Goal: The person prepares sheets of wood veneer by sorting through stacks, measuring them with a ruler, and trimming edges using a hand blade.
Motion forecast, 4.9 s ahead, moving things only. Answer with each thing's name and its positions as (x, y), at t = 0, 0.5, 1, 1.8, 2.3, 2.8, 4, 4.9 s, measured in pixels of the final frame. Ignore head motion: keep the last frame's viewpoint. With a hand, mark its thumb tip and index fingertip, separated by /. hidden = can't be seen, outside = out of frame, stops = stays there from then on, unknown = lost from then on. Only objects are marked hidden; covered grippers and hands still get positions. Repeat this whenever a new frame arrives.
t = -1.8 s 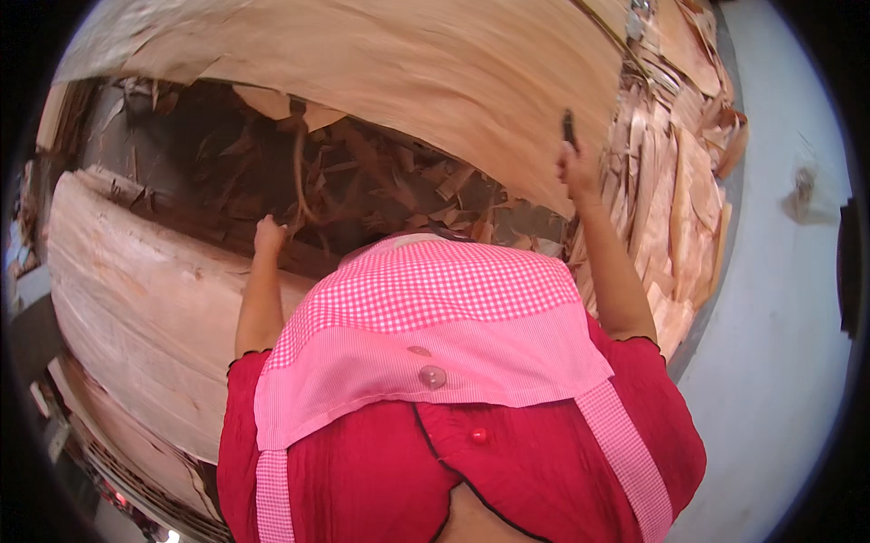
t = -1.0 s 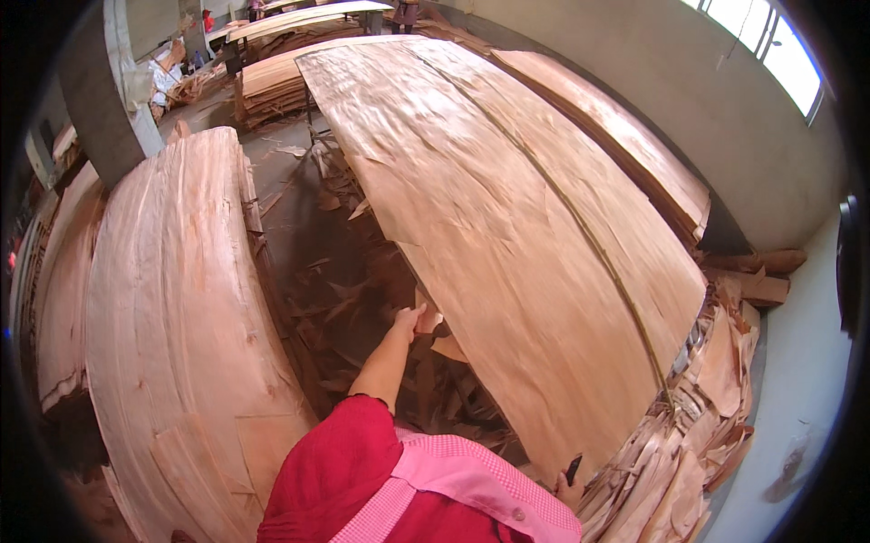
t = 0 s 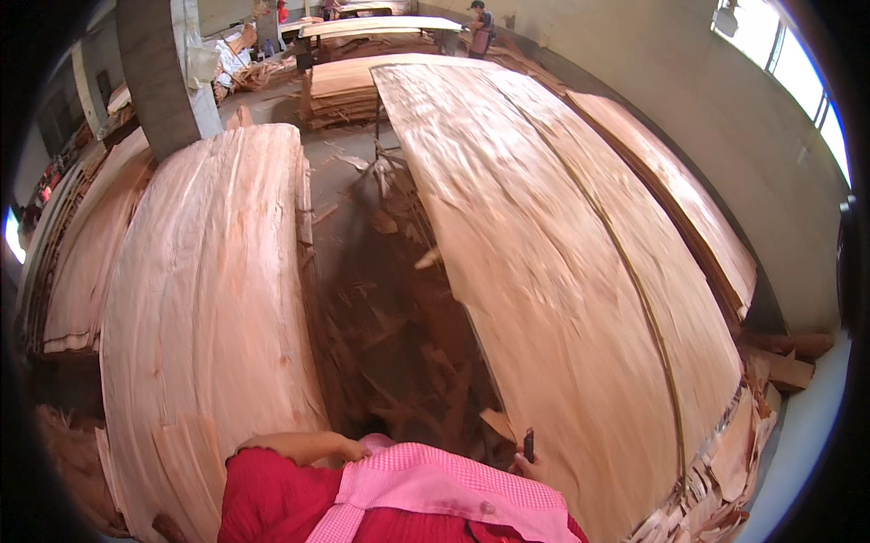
black utility knife: (529, 447) (422, 289) (371, 164) (381, 82) (398, 80) (399, 80) (422, 58) (360, 66)
left hand: (366, 474)/(375, 468) (316, 352)/(321, 349) (279, 229)/(276, 231) (300, 125)/(299, 126) (303, 109)/(302, 111) (339, 76)/(339, 78) (455, 81)/(459, 83) (393, 80)/(392, 82)
right hand: (517, 453)/(516, 448) (412, 298)/(414, 294) (368, 166)/(368, 168) (375, 82)/(375, 85) (399, 76)/(401, 78) (402, 78)/(402, 80) (426, 58)/(426, 63) (364, 64)/(364, 69)

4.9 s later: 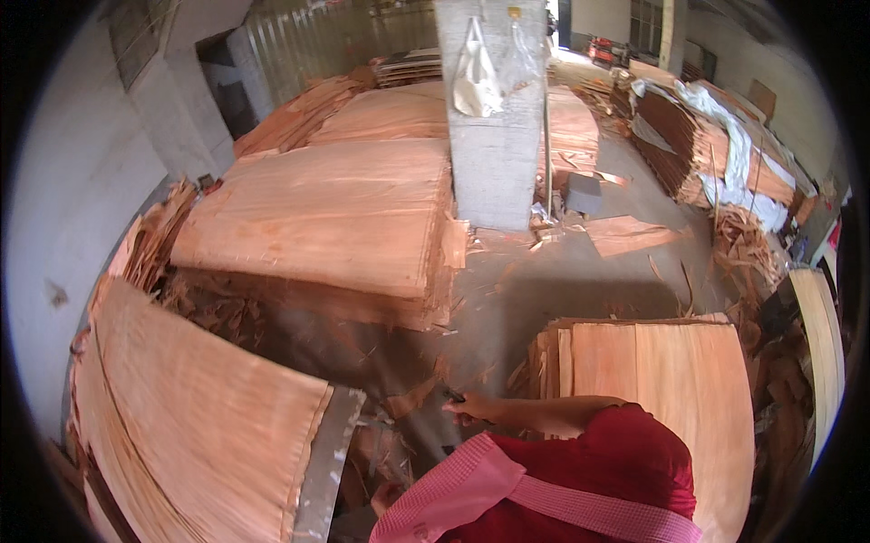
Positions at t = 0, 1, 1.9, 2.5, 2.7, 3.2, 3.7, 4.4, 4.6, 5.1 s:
black utility knife: (457, 399) hidden (650, 179) (630, 142) (634, 150) (631, 158) (611, 158) (569, 158) (551, 145) (503, 135)
left hand: (407, 477)/(405, 474) (522, 203)/(524, 202) (579, 112)/(578, 107) (570, 73)/(569, 71) (556, 68)/(553, 67) (553, 67)/(549, 63) (576, 106)/(571, 98) (618, 215)/(612, 221) (599, 226)/(592, 232) (627, 295)/(628, 298)
right hand: (444, 407)/(445, 409) (630, 376)/(625, 379) (646, 178)/(645, 181) (625, 138)/(625, 142) (629, 147)/(629, 150) (627, 157)/(627, 160) (621, 170)/(624, 171) (569, 161)/(569, 165) (554, 144)/(545, 152) (553, 70)/(557, 67)

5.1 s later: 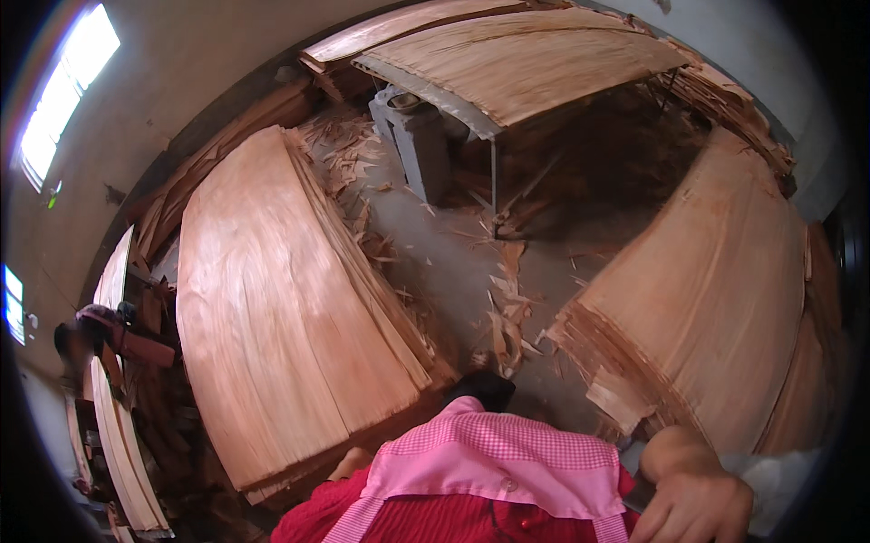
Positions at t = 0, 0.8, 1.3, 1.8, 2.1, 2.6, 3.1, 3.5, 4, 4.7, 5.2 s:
black utility knife: (674, 443) (682, 83) (713, 78) (724, 64) (729, 59) hidden hidden hidden hidden (684, 58) (677, 51)
clear plastic bag of tape strips: (672, 2) (672, 2) (672, 2) (672, 2) (672, 2) (672, 2) (672, 2) (672, 2) (672, 2) (672, 2) outside
left hand: (372, 456)/(370, 457) (526, 216)/(529, 212) (588, 133)/(587, 135) (662, 110)/(665, 110) (669, 91)/(671, 95) (678, 73)/(679, 72) (673, 60)/(670, 56) (689, 71)/(688, 72) (679, 55)/(678, 56) outside outside

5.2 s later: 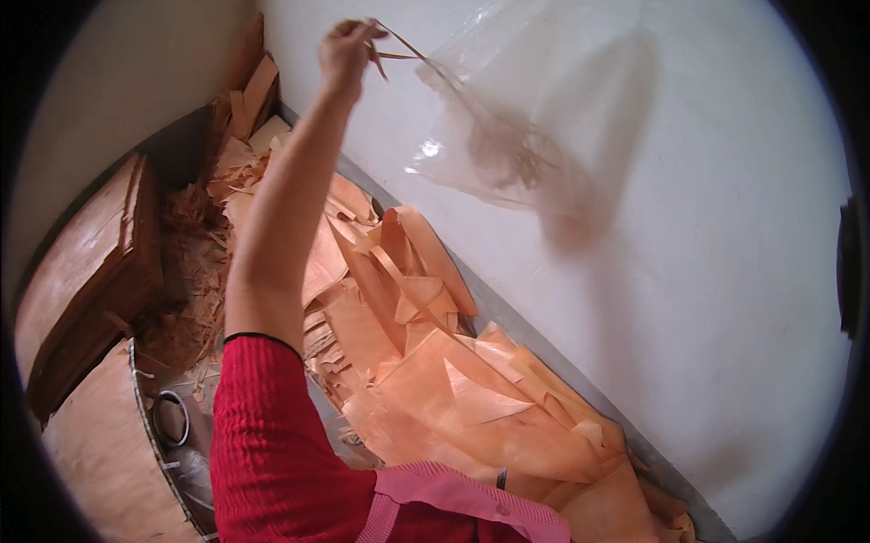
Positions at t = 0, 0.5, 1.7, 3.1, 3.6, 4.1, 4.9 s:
black utility knife: (502, 481) (490, 479) (704, 1) hidden (652, 87) hidden (760, 389)
clear plastic bag of tape strips: (496, 129) (283, 107) (565, 190) (491, 121) (535, 249) (570, 147) (518, 216)
thin brown tape strip: (405, 43) outside hidden (444, 104) (655, 103) hidden (707, 444)
thin brown tape strip: (394, 56) hidden hidden hidden hidden hidden (712, 466)
right hand: (487, 477)/(482, 478) (479, 493)/(475, 491) outside unknown

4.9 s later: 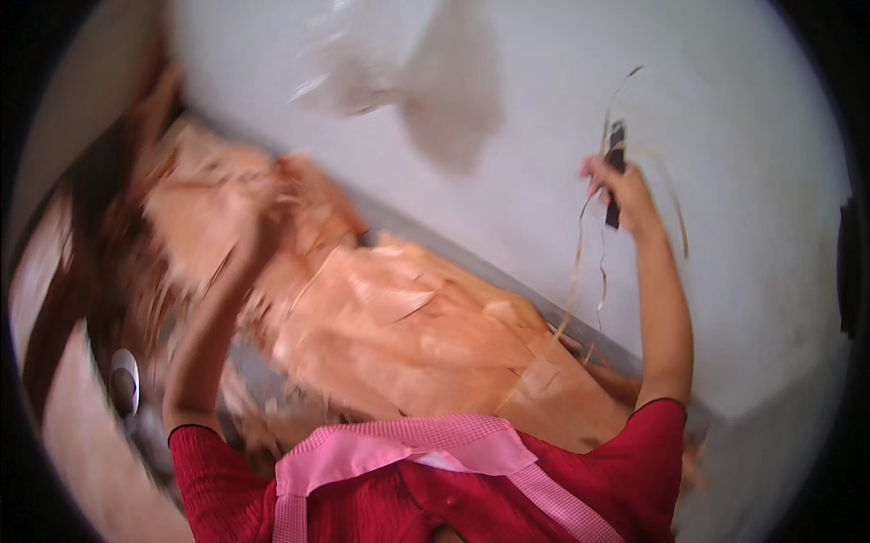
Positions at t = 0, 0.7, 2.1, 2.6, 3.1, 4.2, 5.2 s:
black utility knife: (614, 174) outside hidden hidden hidden hidden hidden
thin brown tape strip: (582, 238) outside hidden hidden hidden hidden hidden
thin brown tape strip: (604, 265) outside hidden hidden hidden hidden hidden
left hand: (290, 209)/(297, 193) outside unknown
right hand: (593, 162)/(586, 167) outside unknown

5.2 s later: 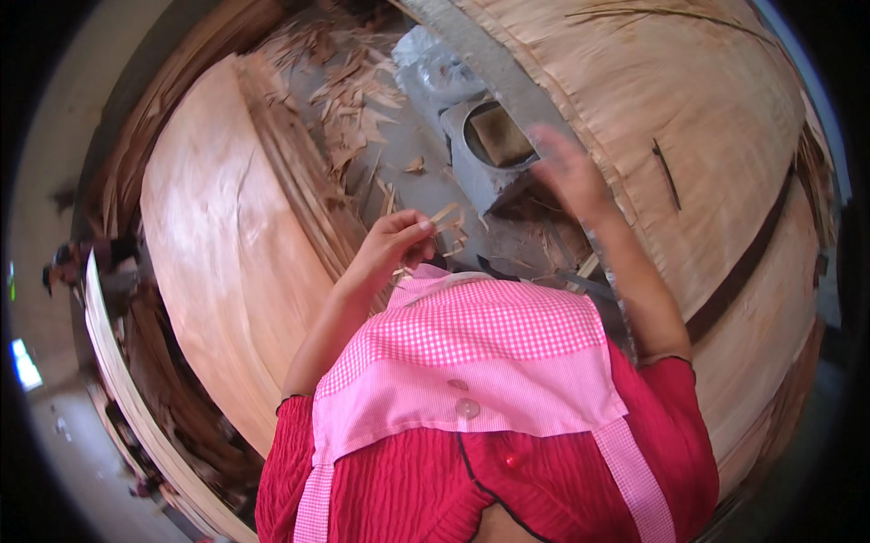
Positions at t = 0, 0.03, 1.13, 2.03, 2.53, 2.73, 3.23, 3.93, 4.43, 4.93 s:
thin brown tape strip: (435, 220) (430, 211) (520, 21) (502, 51) (474, 144) (465, 191) (514, 175) (474, 82) (429, 2) outside
thin brown tape strip: (415, 258) (411, 253) (570, 90) stops
left hand: (427, 223)/(430, 234) (429, 209)/(430, 221) (487, 1)/(487, 6) (482, 41)/(495, 36) (459, 131)/(465, 130) (451, 128)/(450, 128) (498, 152)/(493, 147) (249, 13)/(239, 14) outside outside
right hand: (545, 165)/(544, 139) (512, 174)/(507, 148) (534, 27)/(536, 19) (499, 57)/(500, 64) (470, 156)/(463, 156) (481, 275)/(475, 267) (482, 199)/(521, 185) (469, 171)/(500, 155) (431, 36)/(426, 40) outside

